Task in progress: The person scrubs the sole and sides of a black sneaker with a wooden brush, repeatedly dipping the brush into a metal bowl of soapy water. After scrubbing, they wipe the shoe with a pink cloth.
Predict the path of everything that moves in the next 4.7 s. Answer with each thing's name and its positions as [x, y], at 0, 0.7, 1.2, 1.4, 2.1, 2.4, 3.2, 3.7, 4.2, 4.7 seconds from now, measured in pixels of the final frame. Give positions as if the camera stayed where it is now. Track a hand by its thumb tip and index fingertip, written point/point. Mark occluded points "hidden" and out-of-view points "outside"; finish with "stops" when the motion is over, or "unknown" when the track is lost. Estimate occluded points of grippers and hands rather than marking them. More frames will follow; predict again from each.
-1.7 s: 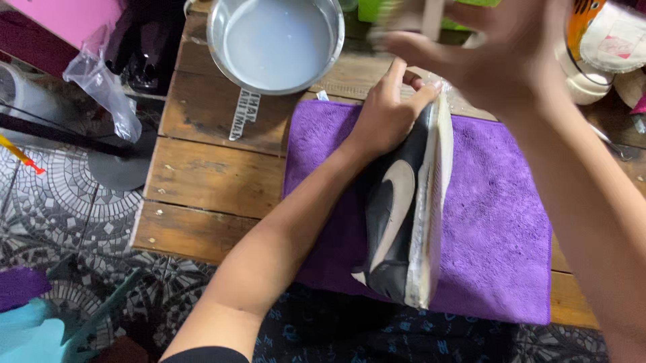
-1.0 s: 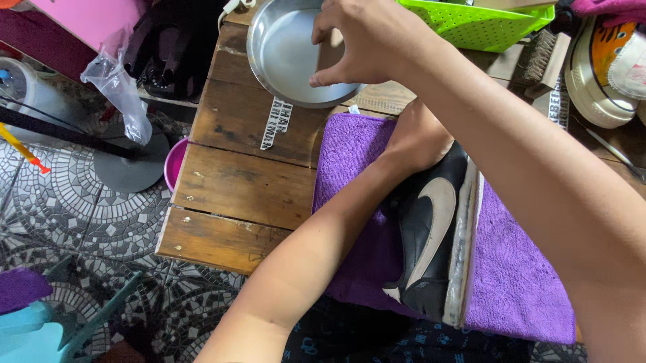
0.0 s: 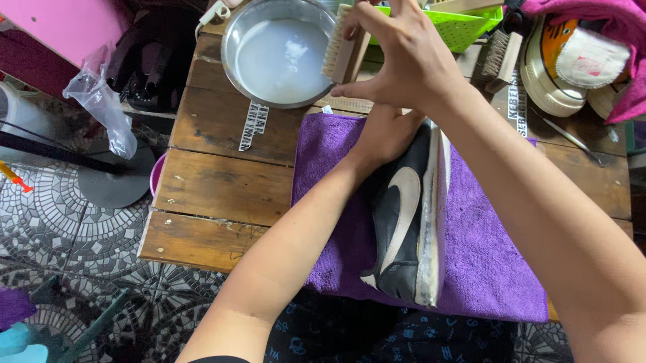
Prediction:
black sneaker with white swoosh: [411, 207] [414, 204] [458, 212] [453, 211] [448, 206] stops
wooden brush with pale yellow bristles: [346, 45] [556, 192] [514, 254] [514, 253] [500, 250] [501, 240] [496, 271] [499, 246] [504, 235] [543, 170]
left hand: [426, 102]/[434, 90] [443, 103]/[441, 109] [470, 143]/[466, 121] [487, 171]/[477, 117] [479, 181]/[471, 112] [477, 182]/[470, 114] stops
right hand: [337, 98]/[351, 39] [582, 223]/[591, 176] [501, 302]/[538, 244] [511, 303]/[540, 241] [485, 301]/[492, 241] [486, 293]/[503, 232] [492, 300]/[490, 259] [487, 288]/[493, 244] [484, 274]/[505, 226] [543, 214]/[547, 154]

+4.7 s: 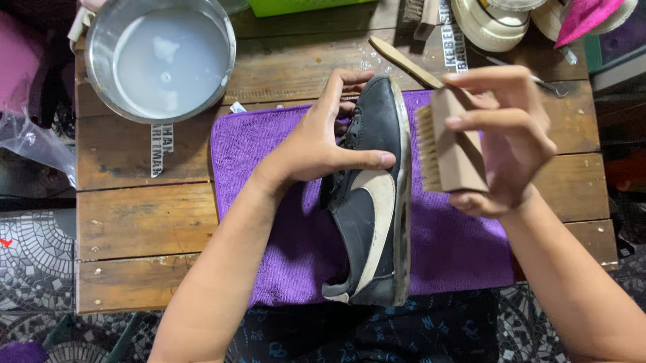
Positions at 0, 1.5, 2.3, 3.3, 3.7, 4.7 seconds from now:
wooden brush with pale yellow bristles: [450, 141] [413, 74] [417, 88] [419, 93] [419, 80] [419, 83]
right hand: [455, 196]/[454, 119] [443, 97]/[418, 58] [436, 103]/[420, 60] [427, 120]/[423, 67] [433, 106]/[421, 59] [422, 113]/[421, 63]

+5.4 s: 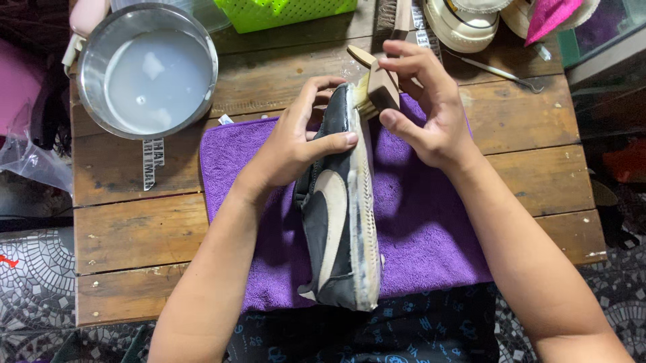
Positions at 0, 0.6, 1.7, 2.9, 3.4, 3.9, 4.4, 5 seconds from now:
black sneaker with white swoosh: [341, 200] [325, 186] [320, 179] [320, 183] [332, 187] [333, 192] [327, 186] [327, 189]
wooden brush with pale yellow bristles: [376, 89] [364, 105] [339, 229] [337, 217] [396, 94] [377, 89] stops
pink cloth: [551, 17] [551, 17] [551, 17] [551, 17] [551, 17] [551, 17] outside outside
left hand: [353, 138]/[347, 84] [312, 113]/[331, 65] [296, 76]/[312, 76] [305, 78]/[320, 80] [307, 78]/[305, 65] [310, 82]/[309, 74] [306, 71]/[308, 61] [312, 79]/[310, 71]
right hand: [383, 112]/[382, 67] [360, 147]/[375, 92] [346, 259]/[340, 207] [341, 279]/[331, 223] [376, 125]/[420, 86] [462, 36]/[483, 53] outside unknown

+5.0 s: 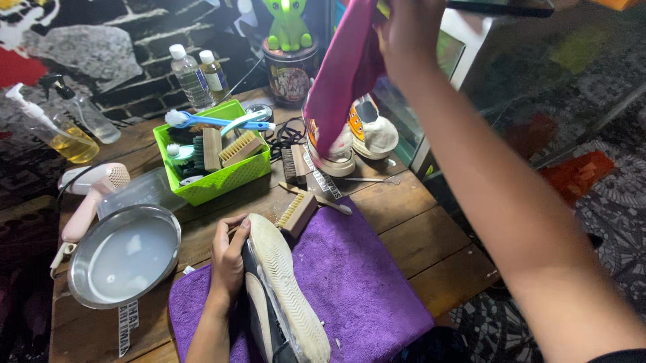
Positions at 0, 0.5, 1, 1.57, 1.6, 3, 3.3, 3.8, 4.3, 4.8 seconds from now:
pink cloth: [343, 81] [353, 171] [277, 252] [287, 252] [288, 253] [232, 273] [240, 271] [258, 277] [253, 276] [278, 286]
left hand: [247, 220]/[247, 215] [247, 219]/[245, 214] [233, 220]/[243, 223] [238, 220]/[244, 222] [239, 220]/[244, 222] [243, 219]/[246, 221] [243, 219]/[246, 222] [251, 220]/[246, 220] [263, 227]/[248, 223] [266, 226]/[249, 222]
right hand: [385, 7]/outside [337, 91]/[347, 100] [251, 196]/[246, 190] [253, 216]/[245, 217] [254, 216]/[245, 217] [270, 269]/[262, 279] [283, 285]/[273, 298] [304, 311]/[295, 321] [308, 295]/[292, 301] [323, 351]/[319, 351]

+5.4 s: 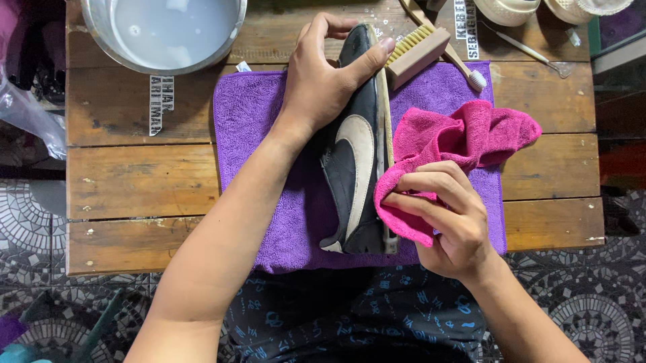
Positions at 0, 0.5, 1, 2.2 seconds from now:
pink cloth: [451, 149] [447, 161] [441, 174] [464, 133]
left hand: [388, 48]/[357, 34] [388, 50]/[358, 32] [383, 48]/[357, 31] [359, 38]/[351, 34]
right hand: [414, 226]/[386, 199] [409, 255]/[396, 237] [424, 284]/[394, 262] [398, 169]/[383, 131]

